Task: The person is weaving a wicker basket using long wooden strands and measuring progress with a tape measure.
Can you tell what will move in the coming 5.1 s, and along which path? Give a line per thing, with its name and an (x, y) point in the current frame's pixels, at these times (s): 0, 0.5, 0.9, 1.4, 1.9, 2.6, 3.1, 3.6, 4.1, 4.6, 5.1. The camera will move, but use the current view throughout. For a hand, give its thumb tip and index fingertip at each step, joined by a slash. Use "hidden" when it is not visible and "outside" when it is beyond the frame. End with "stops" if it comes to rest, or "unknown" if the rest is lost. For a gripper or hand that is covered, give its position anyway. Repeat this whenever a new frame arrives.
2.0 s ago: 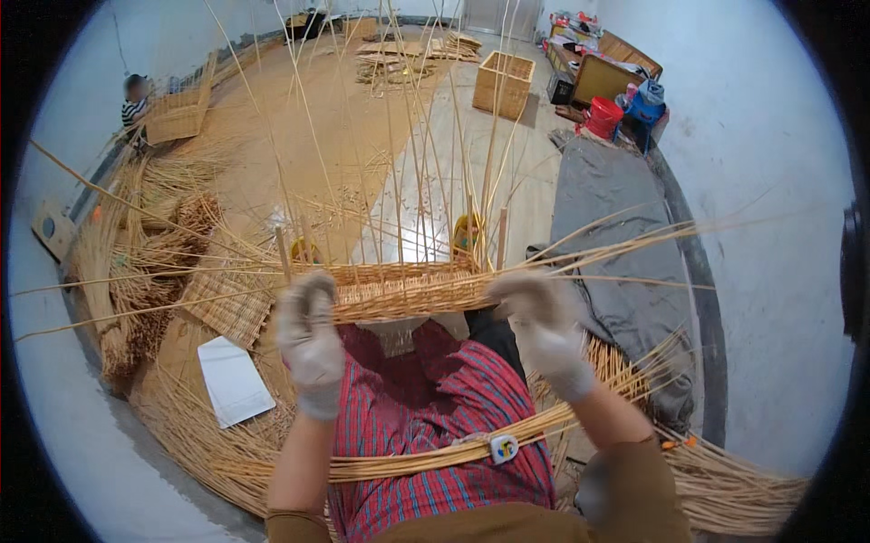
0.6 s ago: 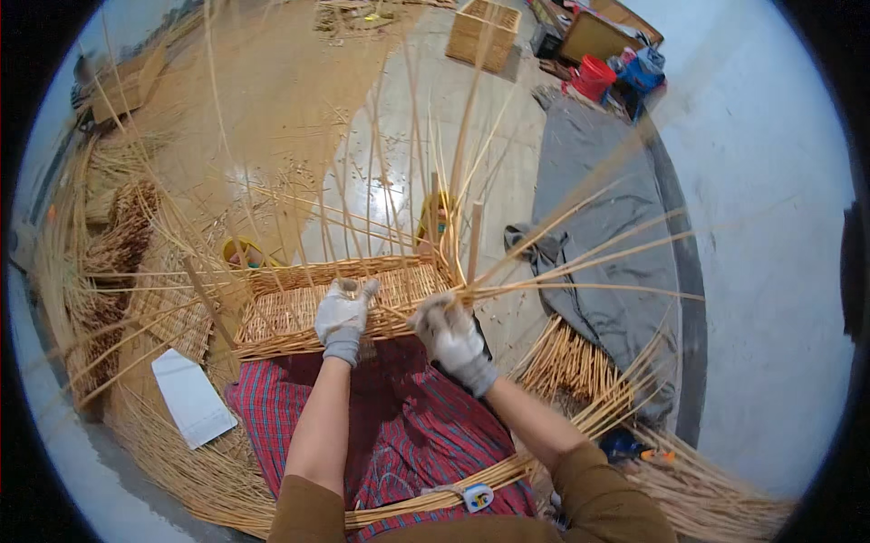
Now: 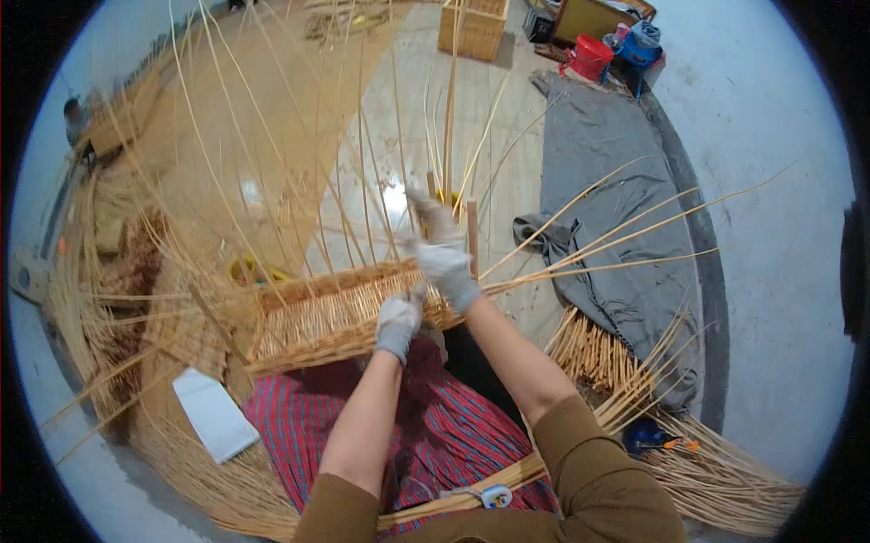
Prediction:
unfinished wicker basket: (351, 316) (369, 311) (383, 305) (383, 305) (394, 309) (394, 301) (388, 298) (393, 295) (399, 295) (397, 296) (375, 302)
long wicker strand: hidden hidden (358, 492) (352, 465) (361, 487) (373, 331) (341, 310) (370, 334) (385, 311) (375, 316) (366, 321)
left hand: (422, 283)/(412, 300) (377, 364)/(370, 338) (285, 497)/(283, 486) (251, 417)/(238, 398) (291, 371)/(278, 350) (249, 319)/(279, 333) (309, 351)/(298, 343) (305, 341)/(292, 340) (296, 330)/(281, 319) (340, 323)/(339, 316) (332, 328)/(333, 332)
right hand: (405, 236)/(406, 199) (420, 385)/(411, 362) (446, 474)/(450, 464) (315, 479)/(299, 467) (280, 449)/(278, 433) (351, 336)/(362, 335) (315, 335)/(303, 298) (362, 327)/(361, 311) (372, 312)/(373, 303) (309, 261)/(304, 219) (379, 329)/(374, 338)

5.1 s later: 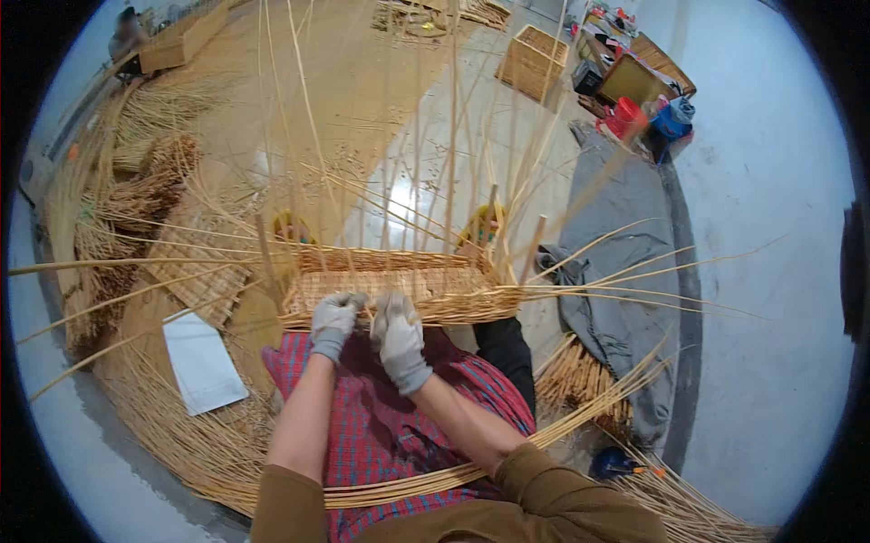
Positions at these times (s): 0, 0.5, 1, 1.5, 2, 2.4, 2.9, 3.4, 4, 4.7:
unfinished wicker basket: (397, 288) (407, 290) (416, 288) (423, 293) (423, 289) (408, 295) (408, 295) (403, 294) (415, 290) (418, 301)
long wicker strand: (397, 299) (487, 297) (501, 294) (532, 297) (542, 286) (557, 291) hidden hidden hidden hidden
left hand: (360, 297)/(357, 302) (412, 299)/(409, 303) (417, 290)/(408, 298) (413, 262)/(396, 252) (471, 290)/(462, 295) (494, 286)/(490, 275) (504, 301)/(492, 291) (483, 264)/(479, 246) (296, 261)/(276, 257) (289, 269)/(289, 277)
right hand: (407, 309)/(400, 316) (478, 289)/(484, 285) (499, 283)/(500, 276) (526, 293)/(528, 296) (540, 273)/(541, 264) (559, 282)/(565, 276) (545, 282)/(554, 269) (485, 294)/(497, 287) (506, 300)/(523, 282) (516, 310)/(539, 293)

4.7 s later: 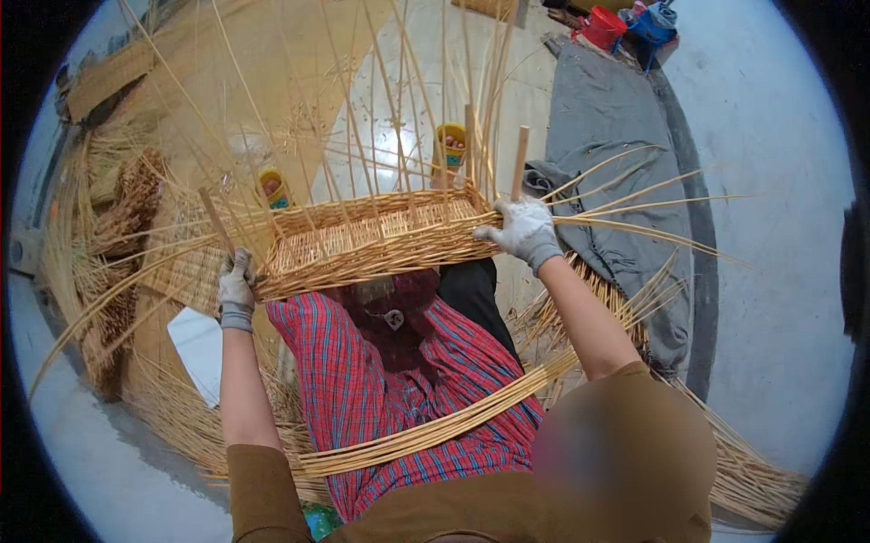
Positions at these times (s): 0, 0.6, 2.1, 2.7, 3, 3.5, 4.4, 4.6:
unfinished wicker basket: (374, 244) (378, 246) (376, 231) (397, 218) (377, 240) stops
tape measure: (394, 319) (394, 319) hidden (411, 318) (370, 313) (425, 293) (526, 145) (524, 145)
left hand: (241, 249)/(245, 256) (303, 258)/(285, 233) (357, 296)/(334, 260) (365, 278)/(342, 238) (349, 299)/(335, 273) (404, 293)/(404, 297) (197, 198)/(202, 189) (199, 199)/(205, 191)
right hand: (475, 233)/(501, 209) (470, 241)/(495, 203) (395, 334)/(392, 323) (410, 318)/(412, 307) (367, 323)/(374, 313) (420, 311)/(422, 285) (524, 145)/(515, 130) (528, 145)/(517, 136)

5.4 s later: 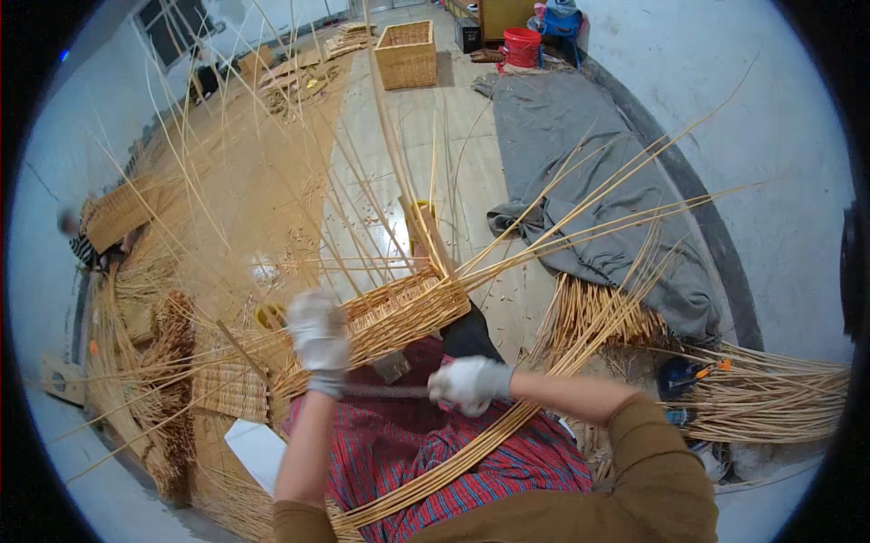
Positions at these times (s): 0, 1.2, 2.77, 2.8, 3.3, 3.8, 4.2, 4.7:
unfinished wicker basket: (381, 323) (310, 364) (445, 249) (400, 262) (386, 304) (396, 297) (381, 288) (380, 350)
tape measure: (442, 391) (508, 327) (534, 288) (484, 289) (436, 316) hidden hidden hidden
left hand: (335, 313)/(334, 300) (408, 463)/(332, 417) (309, 288)/(330, 277) (290, 304)/(310, 294) (293, 327)/(304, 316) (286, 319)/(309, 301) (275, 318)/(298, 304) (284, 409)/(292, 394)
right hand: (441, 399)/(442, 397) (495, 301)/(496, 288) (502, 261)/(498, 244) (459, 264)/(461, 241) (414, 280)/(406, 266) (430, 280)/(432, 272) (428, 277)/(429, 271) (430, 355)/(431, 345)

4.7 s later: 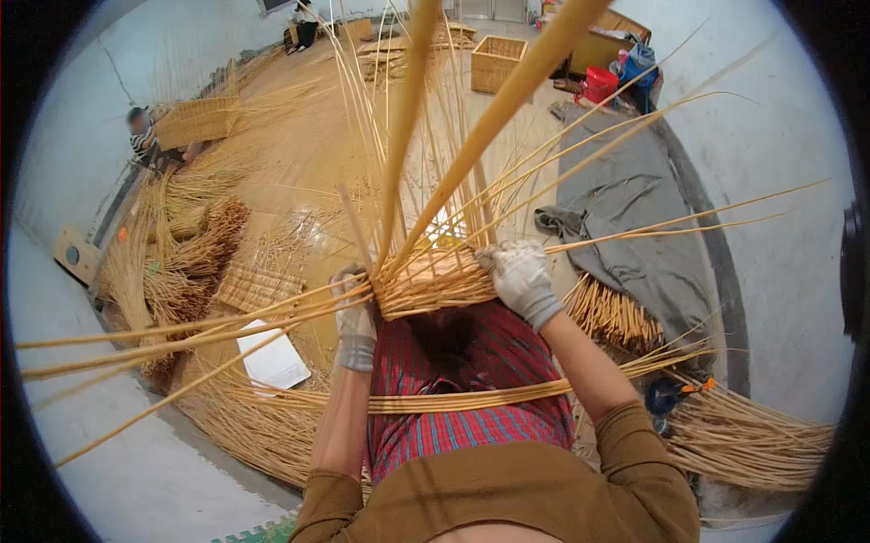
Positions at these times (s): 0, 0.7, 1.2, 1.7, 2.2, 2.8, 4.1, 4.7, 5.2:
unfinished wicker basket: (432, 278) (447, 272) (452, 267) (448, 269) (440, 274) (439, 268) (418, 158) (416, 199) (410, 231)
left hand: (346, 279)/(356, 273) (388, 320)/(387, 305) (349, 300)/(374, 282) (357, 285)/(375, 274) (400, 320)/(386, 290) (399, 318)/(384, 286) (386, 206)/(377, 173) (366, 245)/(343, 218) (359, 266)/(340, 246)
right hand: (488, 263)/(489, 260) (436, 362)/(430, 355) (393, 312)/(400, 274) (401, 309)/(397, 282) (421, 300)/(412, 272) (412, 307)/(409, 267) (476, 334)/(477, 333) (438, 328)/(443, 321) (496, 286)/(498, 281)

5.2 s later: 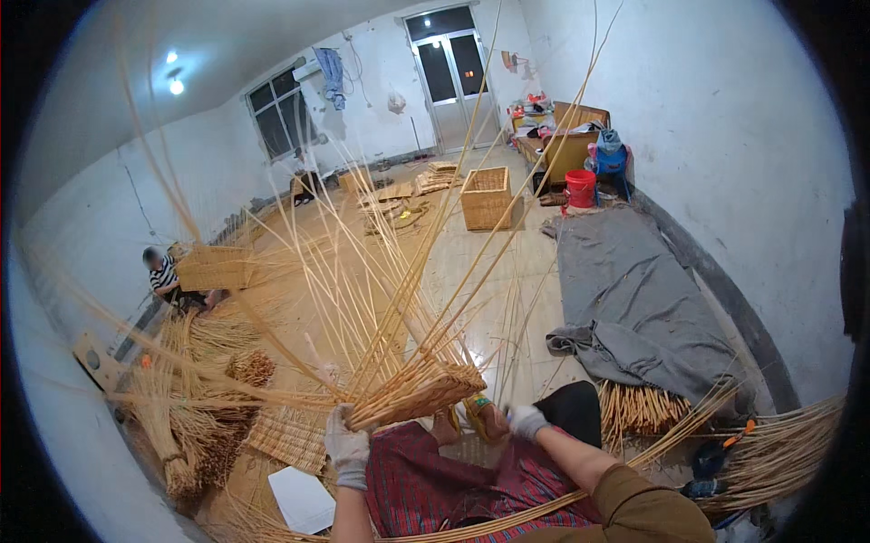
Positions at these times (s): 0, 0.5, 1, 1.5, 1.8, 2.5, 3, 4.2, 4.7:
unfinished wicker basket: (415, 390) (447, 415) (457, 419) (457, 419) (457, 419) (457, 419) (457, 419) (456, 425) (452, 425)
tape measure: hidden (577, 408) (526, 442) (522, 453) (446, 367) (494, 338) (493, 376) (545, 510) (545, 510)
left hand: (374, 423)/(354, 407) (409, 472)/(395, 455) (436, 484)/(428, 466) (409, 482)/(409, 482) (365, 393)/(360, 378) (366, 385)/(366, 376) (359, 402)/(356, 392) (448, 425)/(420, 412) (442, 437)/(444, 442)
right hand: (513, 418)/(514, 412) (561, 413)/(566, 398) (504, 449)/(514, 443) (505, 459)/(509, 452) (447, 367)/(454, 365) (489, 340)/(488, 334) (486, 386)/(492, 379) (385, 386)/(379, 379) (512, 429)/(510, 427)

